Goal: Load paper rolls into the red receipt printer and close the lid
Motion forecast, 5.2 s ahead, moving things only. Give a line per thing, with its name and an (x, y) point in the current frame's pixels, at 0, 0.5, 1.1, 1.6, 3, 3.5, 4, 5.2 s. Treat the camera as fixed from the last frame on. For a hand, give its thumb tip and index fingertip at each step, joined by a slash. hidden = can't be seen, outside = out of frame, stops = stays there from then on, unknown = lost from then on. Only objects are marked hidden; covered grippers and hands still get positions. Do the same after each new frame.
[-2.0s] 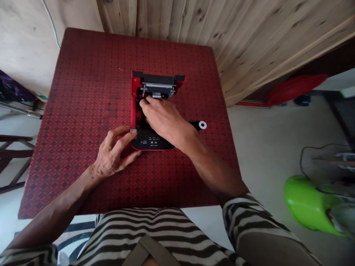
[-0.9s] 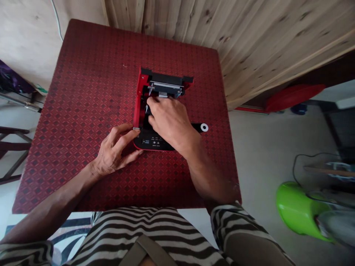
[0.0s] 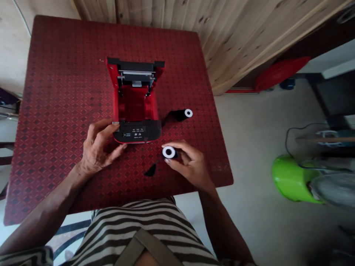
red and black receipt printer with hinged lid: (136, 103) (136, 103) (136, 103) (136, 103) (136, 103) (136, 103) (136, 103) (138, 111)
black paper roll with white end: (185, 115) (185, 115) (213, 115) (168, 141) (137, 113) (128, 115) (135, 111) hidden
left hand: (126, 144)/(119, 124) (126, 142)/(121, 122) (126, 143)/(121, 122) (123, 145)/(117, 125) (124, 146)/(116, 124) (124, 147)/(116, 124) (117, 82)/(102, 30) (129, 146)/(122, 117)
right hand: (166, 158)/(165, 147) (188, 133)/(194, 121) (195, 122)/(198, 108) (166, 143)/(143, 119) (137, 112)/(135, 112) (134, 125)/(128, 116) (143, 131)/(138, 130) (174, 130)/(164, 127)

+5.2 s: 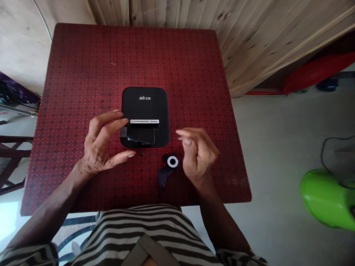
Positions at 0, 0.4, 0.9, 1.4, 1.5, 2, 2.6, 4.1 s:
red and black receipt printer with hinged lid: (145, 117) (145, 118) (145, 118) (145, 108) stops
black paper roll with white end: (171, 161) (171, 161) (171, 161) (171, 161) (171, 161) (171, 161) (171, 161) (172, 129)
black paper roll with white end: hidden hidden hidden (143, 119) (143, 119) (140, 118) (184, 114) (190, 129)
left hand: (135, 154)/(129, 124) (131, 150)/(127, 133) (130, 149)/(126, 134) (134, 150)/(127, 132) stops
right hand: (184, 140)/(172, 135) (168, 131)/(164, 138) (168, 133)/(163, 138) (176, 124)/(170, 123) (162, 122)/(155, 120) (142, 115)/(139, 117) (177, 122)/(180, 109) (171, 136)/(161, 123)

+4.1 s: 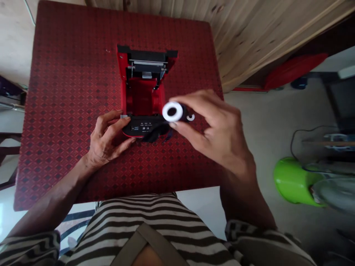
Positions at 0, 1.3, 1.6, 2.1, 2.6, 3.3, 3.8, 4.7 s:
red and black receipt printer with hinged lid: (145, 96) (145, 96) (145, 95) (145, 105) (145, 105) (146, 106) (147, 103) (146, 94)
black paper roll with white end: (175, 112) (142, 107) (142, 107) hidden hidden hidden hidden (139, 103)
left hand: (134, 137)/(131, 119) (115, 110)/(103, 78) (133, 57)/(123, 24) (138, 147)/(140, 108) (140, 147)/(141, 109) (132, 139)/(129, 121) (131, 137)/(131, 121) (133, 140)/(129, 121)
right hand: (174, 120)/(166, 107) (149, 122)/(143, 123) (156, 122)/(147, 126) (154, 125)/(145, 123) (155, 126)/(144, 122) (163, 139)/(167, 122) (164, 139)/(167, 122) (142, 103)/(138, 104)

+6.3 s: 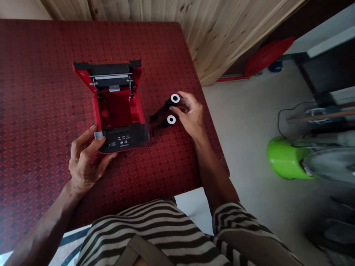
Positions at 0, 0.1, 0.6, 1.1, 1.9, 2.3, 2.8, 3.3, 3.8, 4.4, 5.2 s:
red and black receipt printer with hinged lid: (115, 109) (115, 109) (115, 109) (115, 109) (115, 109) (118, 117) (120, 119) (120, 120) (121, 121) (121, 120) (117, 110)
black paper roll with white end: (169, 121) (169, 121) (178, 123) (117, 117) (112, 124) (116, 122) hidden hidden hidden hidden (116, 119)
left hand: (117, 152)/(104, 137) (117, 152)/(105, 138) (115, 153)/(105, 139) (114, 154)/(103, 140) (86, 153)/(64, 112) (76, 113)/(76, 72) (118, 163)/(110, 126) (120, 156)/(102, 126) (115, 155)/(100, 137) (115, 154)/(102, 136) (115, 155)/(99, 137)
right hand: (172, 107)/(177, 96) (180, 111)/(184, 101) (172, 127)/(173, 115) (123, 116)/(114, 119) (122, 142)/(113, 138) (134, 136)/(122, 142) (133, 138)/(123, 139) (148, 137)/(145, 136) (150, 143)/(138, 130) (148, 145)/(137, 135) (128, 118)/(120, 117)

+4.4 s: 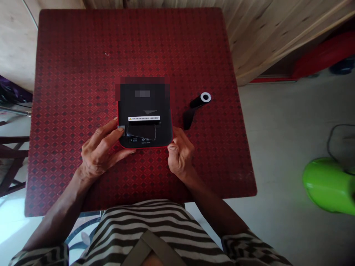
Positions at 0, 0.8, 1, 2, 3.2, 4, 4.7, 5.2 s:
red and black receipt printer with hinged lid: (145, 115) (143, 104) (143, 104) (143, 104) (143, 104) (143, 104) (143, 104) (144, 114)
black paper roll with white end: (201, 100) (201, 100) (201, 100) (201, 100) (212, 100) (142, 110) (140, 113) hidden
black paper roll with white end: hidden (140, 113) (139, 113) (211, 145) (180, 150) stops
left hand: (133, 149)/(125, 130) (133, 150)/(122, 130) (134, 149)/(122, 131) (134, 149)/(122, 131) (135, 149)/(123, 130) (133, 150)/(120, 129) (108, 95)/(76, 38) (136, 151)/(137, 117)
right hand: (171, 146)/(159, 133) (153, 114)/(145, 112) (140, 109)/(135, 112) (199, 154)/(208, 137) (204, 107)/(204, 94) (146, 111)/(139, 113) (153, 128)/(144, 134) (157, 137)/(144, 138)

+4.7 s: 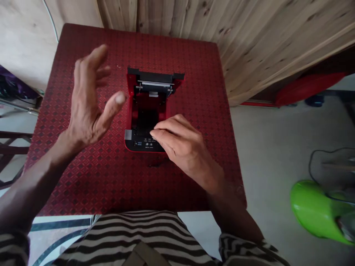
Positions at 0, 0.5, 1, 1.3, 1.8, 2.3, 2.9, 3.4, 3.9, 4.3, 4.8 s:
red and black receipt printer with hinged lid: (151, 112) (150, 120) (148, 123) (149, 123) (150, 123) (150, 123) (152, 112) stops
black paper roll with white end: (148, 119) hidden hidden hidden hidden hidden (149, 121) (143, 118) (146, 117) (204, 114) (189, 126)
left hand: (126, 100)/(106, 53) (141, 153)/(146, 122) (143, 160)/(139, 129) (146, 159)/(143, 126) (134, 152)/(131, 131) (133, 152)/(132, 134) (136, 151)/(133, 132) (138, 155)/(132, 129) (136, 153)/(131, 130) (138, 152)/(132, 130) (138, 152)/(134, 129)
right hand: (158, 134)/(149, 138) (160, 142)/(149, 142) (162, 143)/(149, 141) (163, 144)/(151, 139) (175, 146)/(170, 149) (174, 141)/(171, 146) (179, 139)/(173, 141) (144, 116)/(141, 120) (144, 121)/(141, 118) (196, 124)/(203, 111) (193, 139)/(202, 124)

